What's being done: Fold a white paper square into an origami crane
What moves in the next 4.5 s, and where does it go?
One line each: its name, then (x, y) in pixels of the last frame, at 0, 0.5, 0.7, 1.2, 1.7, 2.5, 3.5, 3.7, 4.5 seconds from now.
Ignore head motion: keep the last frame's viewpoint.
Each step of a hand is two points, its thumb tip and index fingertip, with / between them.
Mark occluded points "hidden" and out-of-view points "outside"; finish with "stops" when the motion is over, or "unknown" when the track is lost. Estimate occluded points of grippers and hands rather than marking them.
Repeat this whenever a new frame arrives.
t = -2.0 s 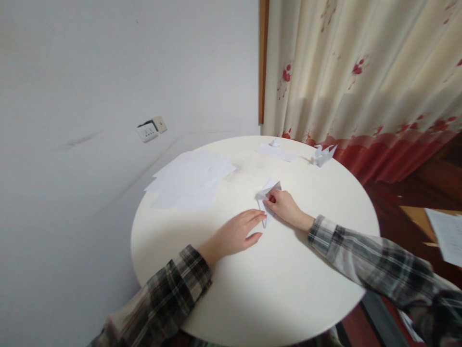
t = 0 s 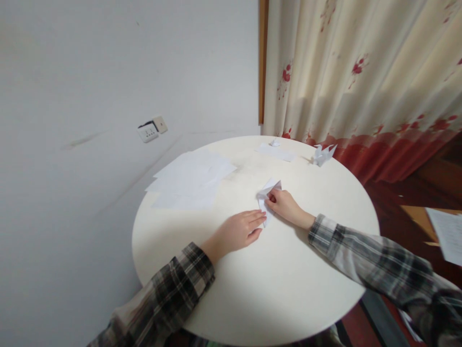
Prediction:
left hand: (261, 230)/(269, 221) (260, 233)/(267, 230) (261, 235)/(269, 232) (263, 239)/(274, 236) (263, 244)/(274, 240) (262, 236)/(273, 234) (262, 236)/(274, 234) (262, 237)/(274, 235) (260, 229)/(266, 217)

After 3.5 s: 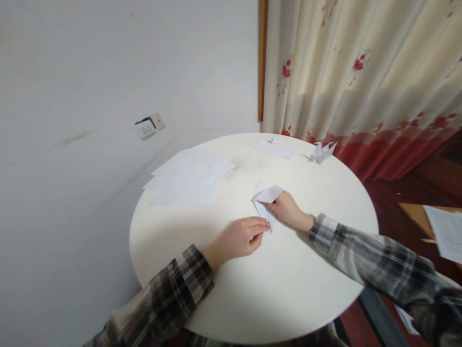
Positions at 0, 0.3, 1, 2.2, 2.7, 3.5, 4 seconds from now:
left hand: (261, 234)/(273, 233) (261, 235)/(273, 233) (259, 227)/(265, 215) (259, 227)/(267, 214) (259, 227)/(266, 214) (259, 227)/(264, 208) (256, 223)/(260, 206)
right hand: (265, 200)/(264, 199) (265, 200)/(264, 198) (265, 201)/(263, 201) (267, 201)/(265, 200) (262, 200)/(266, 202) (262, 202)/(269, 205) (263, 213)/(256, 211)

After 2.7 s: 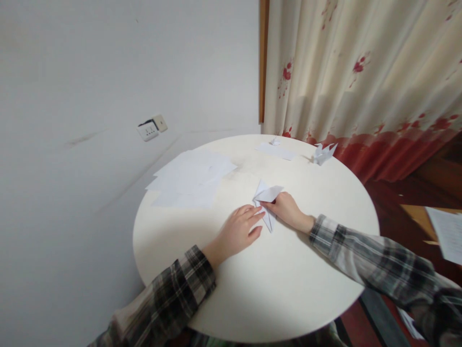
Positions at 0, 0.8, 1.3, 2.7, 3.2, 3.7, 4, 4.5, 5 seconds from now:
left hand: (260, 228)/(268, 216) (261, 228)/(265, 210) (257, 225)/(261, 207) (252, 198)/(254, 201) (254, 201)/(255, 202) (250, 198)/(251, 202) (253, 208)/(253, 208) (252, 223)/(265, 221) (249, 223)/(262, 217)
right hand: (263, 202)/(267, 204) (263, 204)/(270, 206) (264, 214)/(257, 213) stops

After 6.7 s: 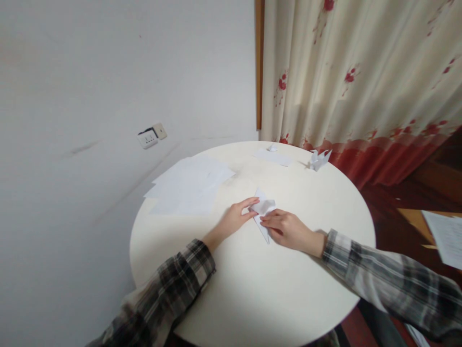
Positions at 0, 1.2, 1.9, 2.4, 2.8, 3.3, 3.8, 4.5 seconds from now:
right hand: (271, 229)/(260, 228) (271, 220)/(271, 216) (260, 214)/(263, 215) (262, 208)/(264, 216) (267, 201)/(266, 204) (266, 197)/(269, 208) (263, 195)/(266, 202) (269, 218)/(268, 191)

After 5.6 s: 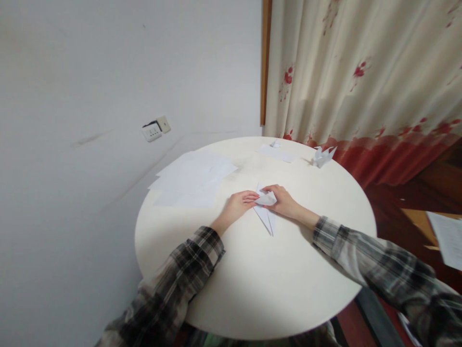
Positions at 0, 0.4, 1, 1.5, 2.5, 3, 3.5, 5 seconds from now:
partly folded white origami paper: (266, 207) (265, 207) (264, 207) (265, 208) (264, 209) (264, 208) (264, 209) (265, 223)
left hand: (258, 205)/(259, 198) (259, 202)/(261, 199) (257, 202)/(258, 199) (256, 203)/(258, 200) (262, 200)/(264, 200) (262, 194)/(264, 196) (260, 191)/(262, 196) (265, 201)/(268, 206)
right hand: (263, 206)/(262, 192) (263, 206)/(263, 191) (265, 206)/(263, 192) (265, 205)/(263, 192) (263, 208)/(263, 195) (262, 208)/(262, 195) (261, 208)/(264, 197) (272, 188)/(269, 192)

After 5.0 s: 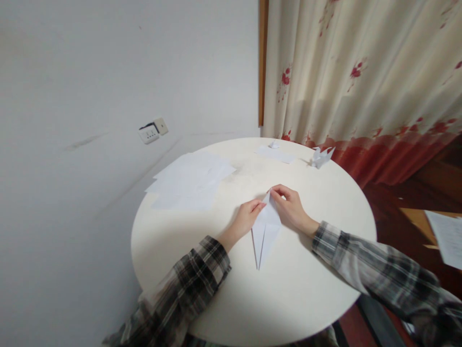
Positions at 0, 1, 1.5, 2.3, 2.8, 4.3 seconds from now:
left hand: (265, 205)/(268, 209) (265, 205)/(269, 209) (270, 209)/(269, 213) stops

